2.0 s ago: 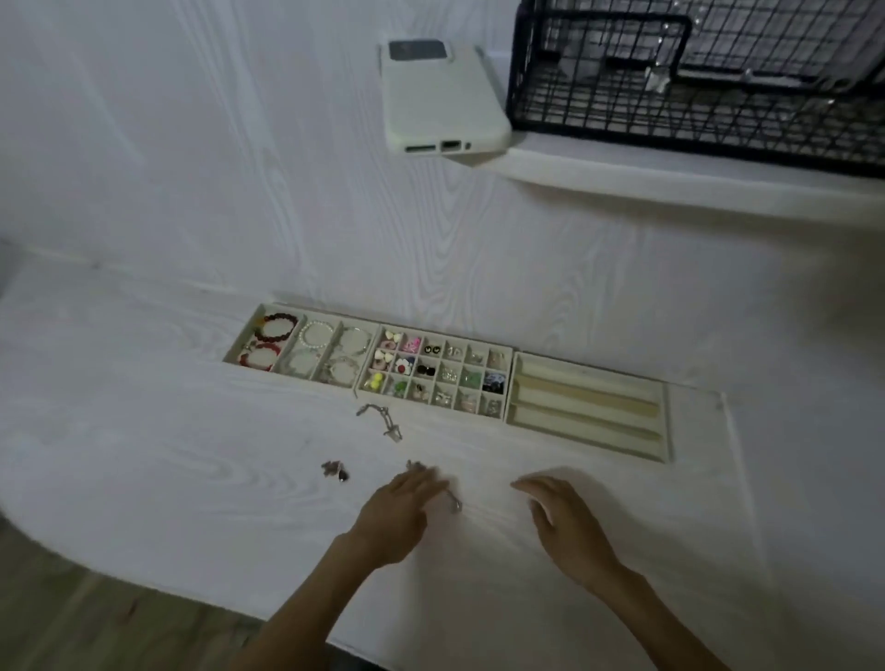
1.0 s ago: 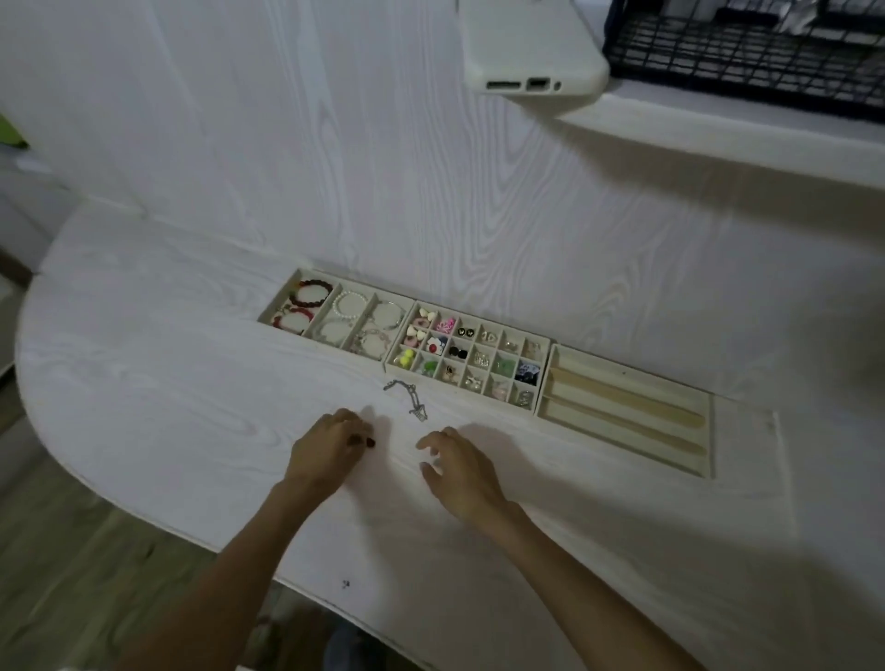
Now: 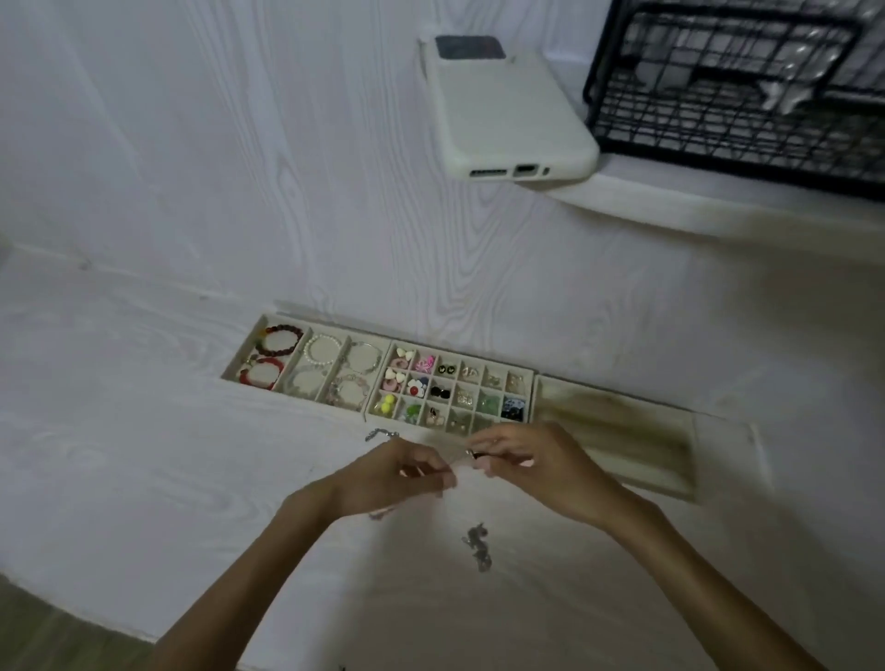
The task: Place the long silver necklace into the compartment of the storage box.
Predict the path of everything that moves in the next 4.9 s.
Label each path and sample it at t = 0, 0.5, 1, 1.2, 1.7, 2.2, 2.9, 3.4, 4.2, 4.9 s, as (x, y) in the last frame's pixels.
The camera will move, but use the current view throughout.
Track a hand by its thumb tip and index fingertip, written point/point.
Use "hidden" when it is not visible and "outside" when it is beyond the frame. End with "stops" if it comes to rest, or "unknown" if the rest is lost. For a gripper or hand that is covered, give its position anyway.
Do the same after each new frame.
silver necklace with dark pendant: (463, 458) (635, 394) (690, 385) (677, 390) (642, 403) (621, 404) (611, 415) stops
left hand: (452, 479)/(455, 486) (560, 398)/(560, 408) (581, 391)/(591, 385) (574, 388)/(582, 383) (563, 400)/(573, 388) (560, 383)/(560, 367) (556, 380)/(558, 372) (542, 379)/(544, 381) (555, 401)/(560, 398) (552, 392)/(565, 390)
right hand: (478, 463)/(460, 442) (702, 406)/(685, 386) (784, 394)/(771, 391) (765, 405)/(751, 401) (720, 423)/(708, 419) (686, 421)/(688, 419) (670, 421)/(668, 420) (719, 423)/(691, 411) (716, 491)/(679, 462) (709, 438)/(675, 421)

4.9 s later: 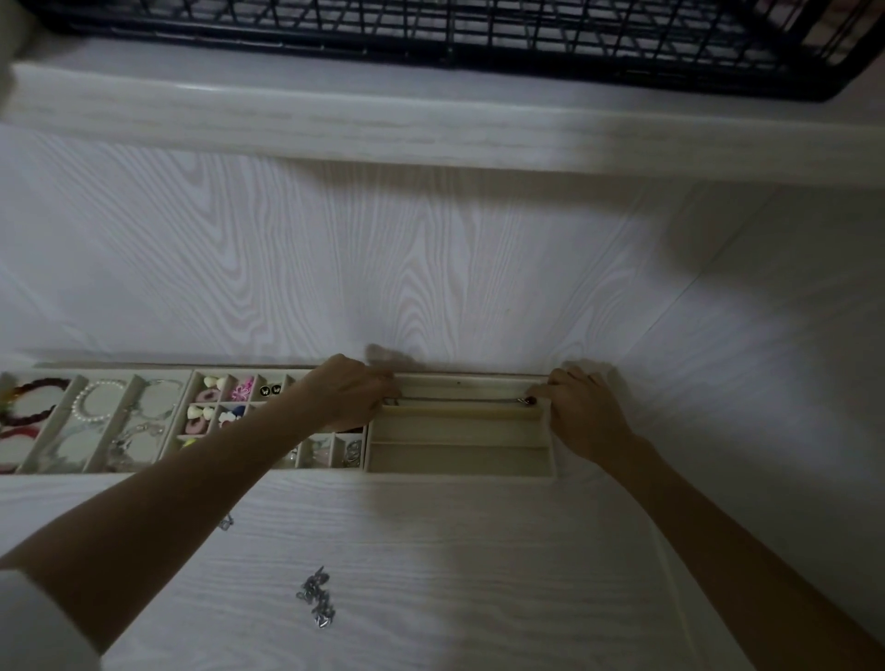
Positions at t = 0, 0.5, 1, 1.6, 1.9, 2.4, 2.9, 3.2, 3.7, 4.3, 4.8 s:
silver necklace with dark pendant: (458, 400) (457, 400) (458, 400) (440, 399) (398, 399) (398, 397) (463, 400) stops
silver chain necklace with small pendant: (317, 596) (317, 596) (317, 596) (317, 596) (317, 596) (317, 596) (317, 596) (319, 595) (333, 604) (432, 564) (459, 501)
left hand: (390, 391)/(411, 384) (395, 390)/(404, 388) (387, 388)/(397, 383) (386, 392)/(397, 375) (371, 394)/(393, 378) (379, 389)/(401, 369) (253, 532)/(269, 514) (254, 634)/(277, 579) (318, 640)/(339, 579) (390, 593)/(392, 589) (359, 531)/(372, 525)
right hand: (560, 403)/(529, 392) (564, 426)/(539, 417) (554, 406)/(526, 392) (471, 403)/(438, 385) (419, 408)/(395, 404) (413, 395)/(381, 392) (374, 593)/(349, 559) (302, 652)/(315, 616) (337, 626)/(343, 619) (463, 570)/(458, 560) (556, 494)/(539, 486)

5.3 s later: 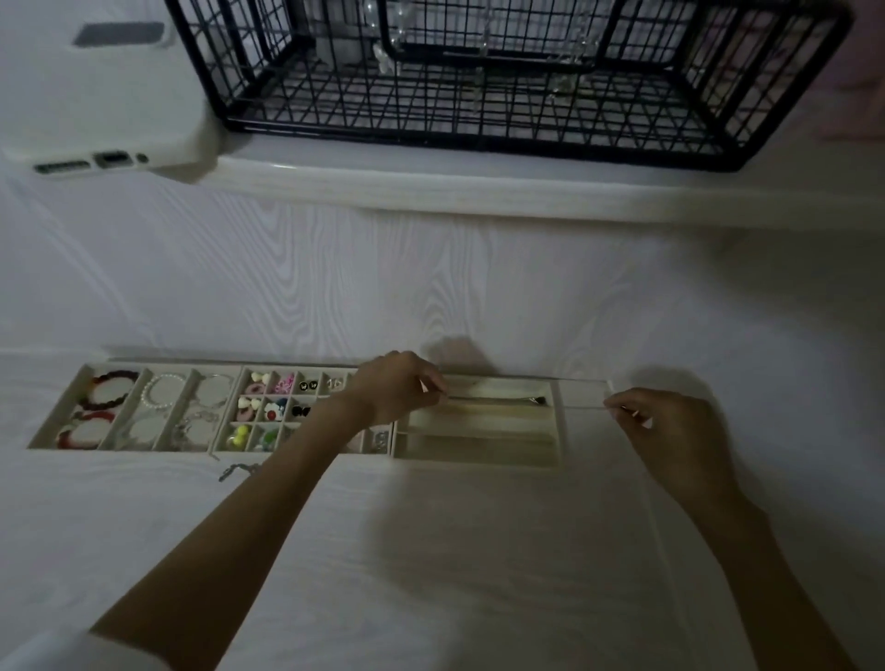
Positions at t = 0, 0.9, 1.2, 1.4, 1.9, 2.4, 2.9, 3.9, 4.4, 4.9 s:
silver chain necklace with small pendant: (526, 407) (539, 414) (528, 413) (502, 414) (479, 418) (479, 424) (474, 424) (476, 425) (453, 420) (430, 418)
left hand: (443, 394)/(450, 392) (474, 392)/(481, 393) (459, 406)/(461, 403) (439, 404)/(440, 399) (417, 408)/(418, 407) (411, 403)/(406, 397) (402, 411)/(417, 401) (409, 417)/(406, 410) (400, 401)/(406, 395) (299, 409)/(312, 412)
right hand: (616, 411)/(607, 407) (607, 414)/(604, 410) (607, 418)/(604, 414) (579, 417)/(574, 411) (542, 417)/(542, 411) (543, 409)/(538, 413) (574, 419)/(540, 406) (565, 428)/(538, 419) (481, 420)/(457, 412) (452, 416)/(426, 410)

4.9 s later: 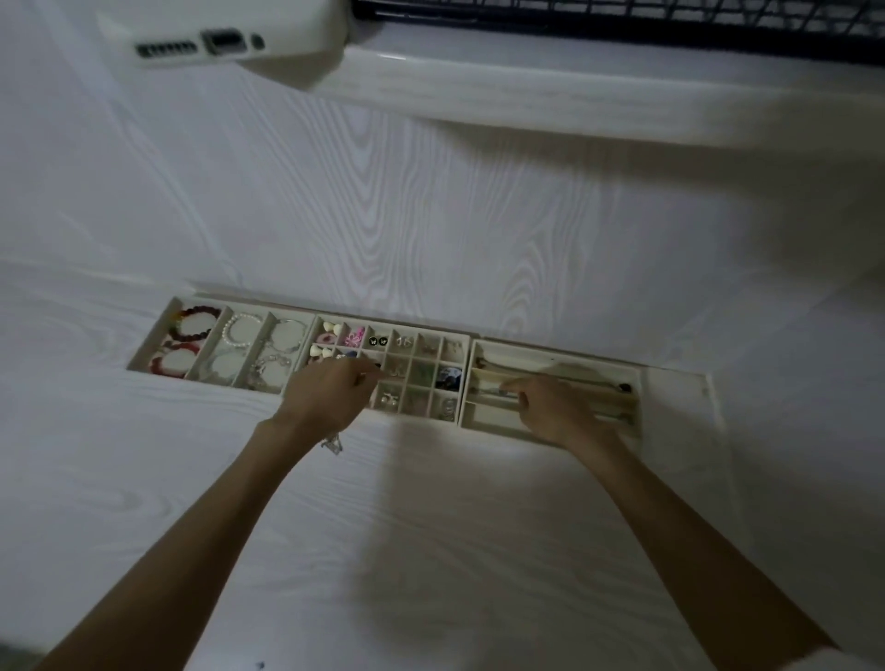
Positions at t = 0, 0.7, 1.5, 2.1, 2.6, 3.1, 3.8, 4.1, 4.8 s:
silver chain necklace with small pendant: (501, 392) (552, 406) stops
silver necklace with angular pendant: (332, 444) (295, 429) (331, 483) (304, 459) (311, 462) (386, 481) (604, 407) (634, 412) (580, 438)
left hand: (372, 366)/(383, 371) (278, 455)/(302, 419) (352, 490)/(365, 468) (356, 496)/(372, 479) (367, 515)/(385, 475) (426, 526)/(424, 461) (512, 416)/(517, 414) (529, 401)/(533, 401) (507, 419)/(505, 416)
right hand: (527, 393)/(498, 383) (363, 462)/(331, 430) (379, 499)/(366, 491) (378, 499)/(383, 489) (437, 523)/(411, 512) (424, 482)/(419, 479) (668, 383)/(658, 389) (693, 383)/(691, 389) (638, 445)/(636, 443)

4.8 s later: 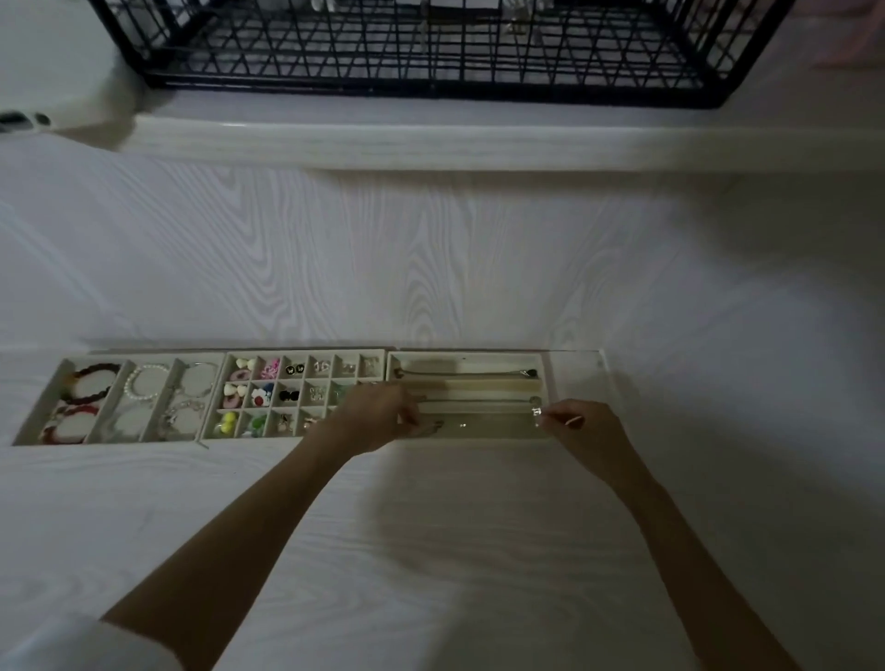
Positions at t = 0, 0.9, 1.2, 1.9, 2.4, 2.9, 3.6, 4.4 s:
left hand: (422, 421)/(422, 419) (404, 412)/(409, 409) (403, 417)/(406, 413) (402, 416)/(402, 411) (397, 451)/(418, 418) (388, 438)/(398, 413) (404, 445)/(432, 411) (389, 447)/(412, 415)
right hand: (539, 421)/(537, 420) (532, 417)/(535, 427) (526, 421)/(530, 423) (540, 409)/(545, 413) (558, 439)/(523, 414) (555, 436)/(529, 413) (560, 452)/(533, 423) (558, 437)/(531, 411)

